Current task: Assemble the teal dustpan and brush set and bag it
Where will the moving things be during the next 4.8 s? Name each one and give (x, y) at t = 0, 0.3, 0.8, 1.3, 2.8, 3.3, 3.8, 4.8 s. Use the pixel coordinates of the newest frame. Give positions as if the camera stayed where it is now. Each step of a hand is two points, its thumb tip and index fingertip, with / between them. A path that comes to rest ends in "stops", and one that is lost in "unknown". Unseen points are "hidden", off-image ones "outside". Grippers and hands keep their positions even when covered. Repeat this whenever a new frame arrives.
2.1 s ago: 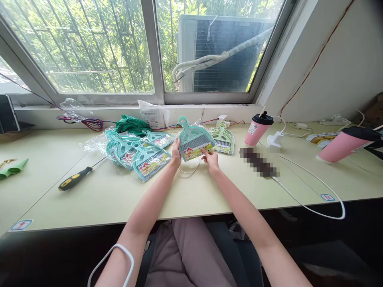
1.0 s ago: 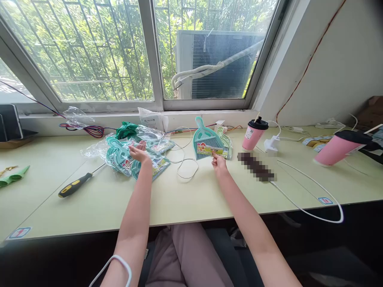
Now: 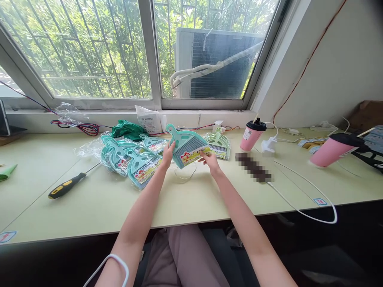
teal dustpan: (187, 145) (179, 143) (186, 149) (197, 159) (152, 145) (155, 138) (166, 142) (195, 154)
teal hand brush: (189, 147) (180, 146) (187, 152) (196, 163) (217, 162) (222, 158) (199, 149) (195, 157)
colorful paper label: (195, 155) (210, 159) (225, 162) stops
left hand: (175, 141)/(177, 141) (166, 140)/(168, 141) (176, 141)/(178, 143) (195, 148)/(196, 152) (142, 140)/(139, 147) (139, 139)/(141, 138) unknown
right hand: (199, 151)/(202, 154) (210, 154)/(216, 152) (215, 149)/(215, 147) (202, 150)/(201, 155) (229, 157)/(230, 154) (234, 152)/(232, 152) (211, 138)/(210, 137) (203, 146)/(205, 155)

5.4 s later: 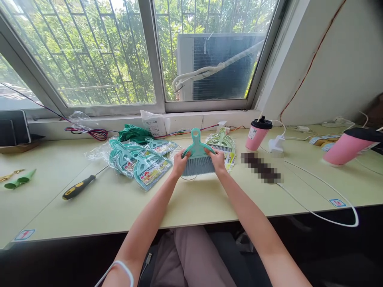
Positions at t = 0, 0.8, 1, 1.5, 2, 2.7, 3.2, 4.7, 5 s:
teal dustpan: (197, 156) (185, 146) (184, 147) (190, 149) (194, 148) (193, 147) (188, 146) (202, 143) (208, 141)
teal hand brush: (197, 159) (188, 149) (186, 149) (191, 153) (195, 151) (194, 150) (190, 148) (203, 144) (209, 143)
colorful paper label: (230, 162) (229, 166) (230, 160) (208, 155) (200, 157) (199, 155) (195, 153) (207, 148) (212, 147)
clear plastic bag: (175, 155) (175, 155) (175, 155) (175, 155) (175, 155) (175, 155) (175, 155) (175, 155) (188, 157)
left hand: (191, 151)/(189, 157) (178, 147)/(176, 146) (178, 148)/(175, 146) (186, 150)/(180, 146) (195, 155)/(187, 146) (192, 157)/(185, 145) (188, 154)/(179, 144) (181, 149)/(181, 144) (187, 168)/(184, 154)
right hand: (205, 148)/(207, 155) (232, 158)/(236, 154) (235, 156)/(240, 153) (211, 147)/(212, 149) (206, 147)/(211, 154) (215, 145)/(219, 146) (204, 150)/(204, 149) (208, 149)/(209, 148) (214, 148)/(215, 146)

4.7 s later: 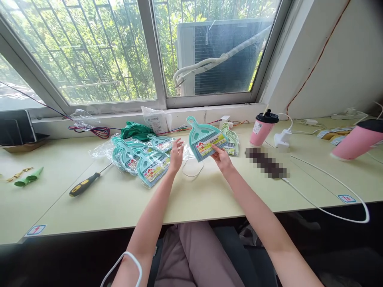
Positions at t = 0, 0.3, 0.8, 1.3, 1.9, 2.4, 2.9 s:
teal dustpan: (205, 139) (211, 137) (198, 143) (189, 157) (192, 152) (190, 150) (205, 134)
teal hand brush: (206, 140) (212, 139) (200, 145) (191, 157) (193, 153) (192, 151) (206, 136)
colorful paper label: (211, 144) (216, 143) (207, 149) (199, 159) (200, 154) (198, 154) (210, 142)
clear plastic bag: (187, 153) (191, 153) (173, 143) (157, 133) (155, 131) (171, 129) (197, 120)
left hand: (184, 145)/(183, 140) (190, 164)/(186, 151) (171, 146)/(173, 144) (149, 145)/(150, 143) (152, 142)/(152, 141) (171, 143)/(165, 134) (187, 145)/(170, 133)
right hand: (211, 145)/(212, 144) (217, 144)/(219, 142) (208, 148)/(207, 145) (199, 158)/(198, 155) (200, 154)/(201, 152) (200, 153)/(200, 151) (210, 145)/(211, 142)

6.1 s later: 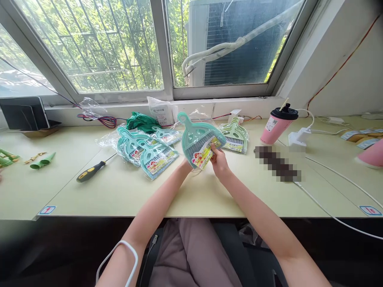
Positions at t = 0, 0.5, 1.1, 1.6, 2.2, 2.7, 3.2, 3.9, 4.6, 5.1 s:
teal dustpan: (199, 141) (216, 134) (213, 133) (210, 134) (209, 132) (216, 131) (224, 130) (227, 130) (170, 170) (170, 171)
teal hand brush: (200, 143) (216, 136) (213, 136) (210, 137) (209, 133) (216, 133) (224, 131) (226, 132) (174, 171) (174, 172)
colorful paper label: (205, 152) (217, 145) (213, 145) (212, 145) (210, 138) (218, 139) (224, 136) (227, 136) (182, 176) (183, 176)
clear plastic bag: (197, 134) (216, 127) (212, 127) (208, 127) (206, 127) (216, 128) (224, 127) (226, 127) (168, 169) (169, 170)
left hand: (197, 141)/(206, 144) (212, 150)/(204, 138) (202, 143)/(190, 136) (203, 144)/(197, 138) (203, 143)/(194, 137) (203, 145)/(205, 143) (206, 146)/(207, 150) (212, 152)/(212, 161) unknown
right hand: (209, 144)/(208, 146) (227, 139)/(225, 141) (221, 141)/(221, 142) (221, 141)/(218, 142) (216, 143)/(216, 142) (223, 142)/(224, 140) (229, 140)/(231, 138) (230, 140)/(234, 138) (187, 169)/(183, 164) (188, 169)/(185, 164)

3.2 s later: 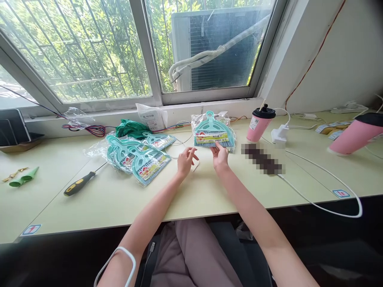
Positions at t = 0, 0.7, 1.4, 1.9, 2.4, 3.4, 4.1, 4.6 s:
teal dustpan: (211, 132) (213, 132) (161, 175) (161, 176) (186, 141) (197, 137) stops
teal hand brush: (211, 133) (213, 134) (165, 175) (166, 176) (188, 143) (198, 139) stops
colorful paper label: (211, 138) (214, 137) (173, 179) (174, 179) (191, 148) (200, 143) stops
clear plastic bag: (211, 129) (213, 129) (159, 174) (160, 175) (185, 139) (197, 135) stops
left hand: (194, 148)/(197, 152) (200, 154)/(201, 162) unknown
right hand: (216, 141)/(218, 139) (217, 141)/(220, 139) (178, 172)/(173, 168) (179, 172)/(175, 168) (196, 150)/(197, 146) (205, 148)/(208, 146) stops

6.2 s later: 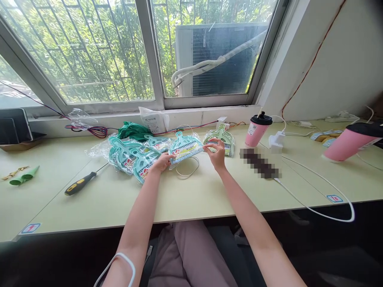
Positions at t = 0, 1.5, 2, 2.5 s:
teal dustpan: (184, 147) (196, 144) (190, 144) (195, 145)
teal hand brush: (185, 148) (196, 146) (190, 146) (195, 146)
colorful paper label: (186, 151) (196, 150) (191, 150) (195, 153)
clear plastic bag: (184, 145) (196, 143) (190, 142) (195, 143)
left hand: (177, 156)/(172, 154) (192, 158)/(178, 140) (180, 149)/(176, 147) (185, 151)/(180, 146)
right hand: (205, 146)/(204, 147) (213, 146)/(210, 154) (205, 147)/(203, 155) unknown

